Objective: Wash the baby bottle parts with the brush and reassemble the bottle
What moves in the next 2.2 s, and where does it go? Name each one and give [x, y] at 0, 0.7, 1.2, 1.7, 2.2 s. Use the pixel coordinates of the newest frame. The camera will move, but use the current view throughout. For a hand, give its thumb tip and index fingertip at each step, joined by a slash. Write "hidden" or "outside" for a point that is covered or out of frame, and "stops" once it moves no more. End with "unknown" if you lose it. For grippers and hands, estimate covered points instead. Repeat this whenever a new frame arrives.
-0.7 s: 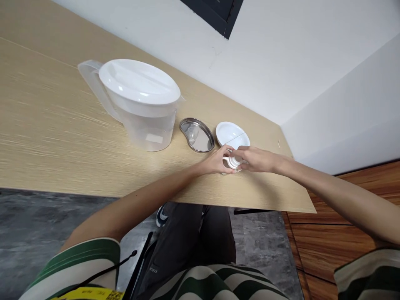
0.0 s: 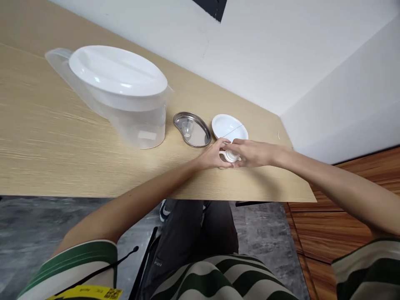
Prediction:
right hand: [234, 165]/[223, 151] [231, 163]/[226, 149] [228, 160]/[233, 152] [202, 124]/[193, 120] [193, 125]/[190, 118]

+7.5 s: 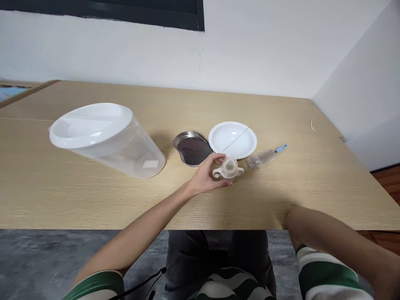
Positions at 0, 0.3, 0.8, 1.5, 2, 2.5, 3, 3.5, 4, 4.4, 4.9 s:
clear bottle cap: [229, 165] [230, 166] [229, 164] [229, 163] [228, 167] [230, 161] [233, 145] [240, 144] [224, 148] stops
left hand: [231, 184]/[225, 156] [231, 181]/[229, 161] [232, 179]/[231, 164] [230, 180]/[226, 168] [232, 179]/[227, 168] [233, 179]/[226, 168] [233, 181]/[224, 169] [233, 178]/[225, 168] [229, 180]/[227, 168] [230, 178]/[226, 169] [234, 177]/[223, 168]

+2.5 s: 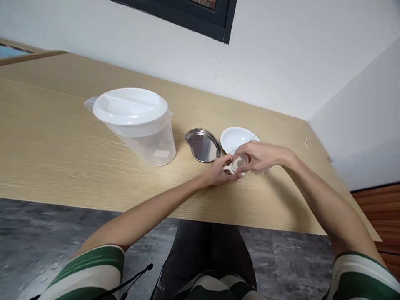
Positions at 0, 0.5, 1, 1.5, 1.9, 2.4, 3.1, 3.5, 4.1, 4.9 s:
clear bottle cap: [241, 161] [252, 146] [245, 148] [237, 149] stops
white screw ring: [237, 167] [238, 167] [238, 166] [238, 165] [237, 166] [237, 168] [237, 164] [251, 153] [260, 149] [253, 146]
clear silicone nipple: hidden [240, 164] [238, 163] hidden hidden hidden hidden [244, 157] stops
left hand: [241, 177]/[235, 167] [242, 178]/[234, 168] [242, 177]/[234, 167] [236, 179]/[235, 168] [237, 177]/[234, 168] [241, 177]/[231, 167] [238, 177]/[234, 167] [243, 176]/[242, 158] [240, 166]/[241, 168] [239, 165]/[240, 167]
right hand: [238, 170]/[235, 164] [252, 154]/[246, 139] [241, 150]/[245, 146] [231, 169]/[242, 165] [236, 173]/[239, 166] [243, 173]/[234, 169] [234, 168]/[241, 162] [241, 155]/[249, 158] [260, 139]/[261, 151] [248, 146]/[251, 144]

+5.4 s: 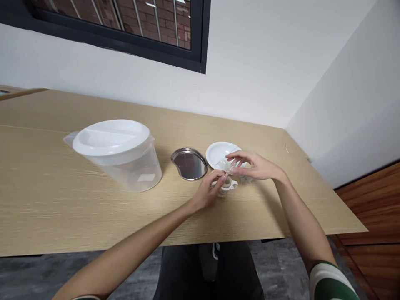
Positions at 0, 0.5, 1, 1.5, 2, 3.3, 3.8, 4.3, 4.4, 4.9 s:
clear silicone nipple: [229, 169] [228, 171] [229, 172] [229, 172] [230, 174] [230, 169] [230, 168] [229, 171] [228, 172] [245, 161]
right hand: [234, 170]/[226, 159] [232, 177]/[226, 169] [234, 176]/[227, 169] [233, 175]/[230, 168] [233, 176]/[232, 170] [235, 164]/[234, 159] [236, 164]/[233, 161] [231, 179]/[226, 167] [228, 180]/[224, 169] [249, 166]/[241, 157]

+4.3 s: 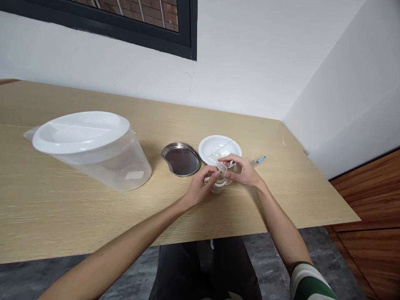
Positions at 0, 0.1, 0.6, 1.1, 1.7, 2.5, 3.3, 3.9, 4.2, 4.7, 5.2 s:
clear silicone nipple: [222, 167] [221, 168] [239, 156] [245, 149] [243, 151] [241, 152] [239, 150] [234, 146] stops
left hand: [219, 174]/[219, 175] [219, 175]/[220, 174] [221, 175]/[219, 169] [221, 175]/[219, 170] [221, 175]/[220, 170] [221, 175]/[220, 170] [221, 175]/[219, 169] [224, 183]/[220, 171] [225, 187]/[221, 171] stops
right hand: [224, 175]/[218, 162] [221, 176]/[216, 164] [243, 160]/[235, 151] [246, 147]/[246, 142] [240, 150]/[242, 146] [239, 153]/[241, 147] [243, 153]/[239, 145] [242, 155]/[239, 145] [242, 154]/[239, 146] [243, 154]/[241, 145] [246, 152]/[243, 148]

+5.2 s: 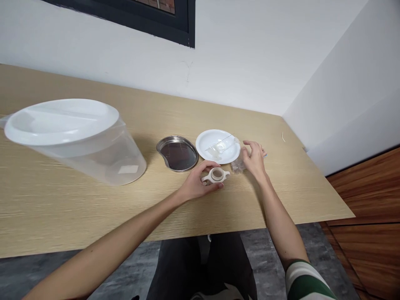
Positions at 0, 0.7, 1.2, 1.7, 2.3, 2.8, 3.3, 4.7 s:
translucent pitcher with white lid: [76, 142] [76, 142] [76, 142] [76, 142] [90, 149] [85, 145] [218, 141] [244, 154]
left hand: [222, 185]/[219, 168] [222, 184]/[218, 166] [209, 177]/[212, 161] unknown
right hand: [244, 148]/[242, 144] [251, 146]/[249, 144] [275, 146]/[276, 144] [281, 153]/[284, 152] [279, 157]/[283, 154] [274, 153]/[277, 152] [271, 152]/[273, 151] [270, 151]/[271, 149]

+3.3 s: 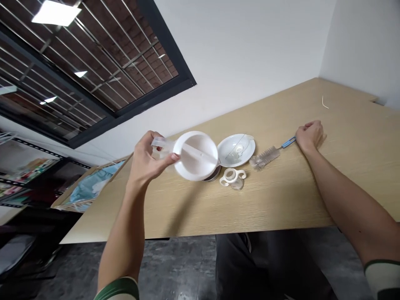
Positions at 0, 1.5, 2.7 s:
translucent pitcher with white lid: [191, 155] [206, 157] [185, 149]
left hand: [179, 153]/[164, 146] [210, 163]/[203, 141] [186, 136]/[171, 141]

